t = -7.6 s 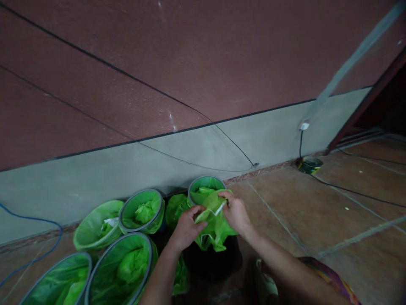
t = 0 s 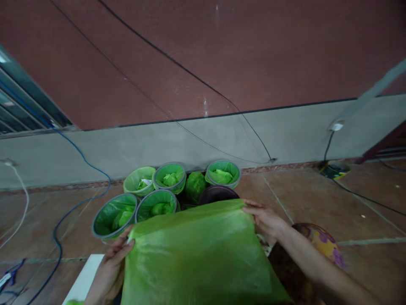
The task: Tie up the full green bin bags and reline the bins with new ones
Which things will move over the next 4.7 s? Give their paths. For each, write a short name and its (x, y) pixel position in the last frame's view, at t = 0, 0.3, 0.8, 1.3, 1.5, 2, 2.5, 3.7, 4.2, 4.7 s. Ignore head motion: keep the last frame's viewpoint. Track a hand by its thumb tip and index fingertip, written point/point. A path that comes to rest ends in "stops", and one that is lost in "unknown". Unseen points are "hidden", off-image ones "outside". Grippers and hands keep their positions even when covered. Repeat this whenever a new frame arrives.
green plastic bin bag: (193, 256) (202, 229) (205, 230) (208, 219) (209, 219) (213, 233) (203, 207) (233, 215) (230, 219) (222, 215)
left hand: (138, 241)/(134, 227) (136, 223)/(131, 206) (150, 224)/(149, 216) (142, 211)/(138, 210) (149, 206)/(145, 205) (175, 240)/(176, 230) (174, 196)/(172, 198) (203, 195)/(205, 195) (208, 195)/(210, 193) (198, 196)/(201, 194)
right hand: (242, 210)/(240, 202) (264, 200)/(255, 186) (268, 204)/(256, 196) (272, 185)/(270, 191) (270, 183)/(269, 190) (260, 187)/(256, 189) (231, 194)/(230, 194) (255, 216)/(249, 216) (223, 199)/(221, 196) (236, 204)/(235, 196)

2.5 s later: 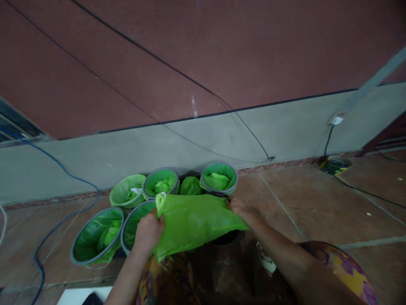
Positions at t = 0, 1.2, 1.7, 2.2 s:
green plastic bin bag: (195, 222) (231, 228) (227, 234) (218, 229)
left hand: (159, 215)/(158, 217) (196, 205)/(199, 205) (201, 206)/(204, 204) (191, 208)/(194, 205)
right hand: (228, 202)/(226, 202) (255, 229)/(248, 228) (219, 210)/(217, 206) (233, 214)/(232, 204)

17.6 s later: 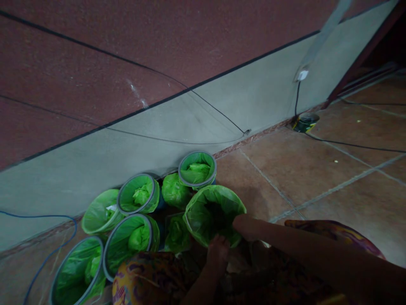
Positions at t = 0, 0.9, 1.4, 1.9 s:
left hand: (227, 249)/(229, 250) (193, 225)/(193, 225) (205, 230)/(199, 226) unknown

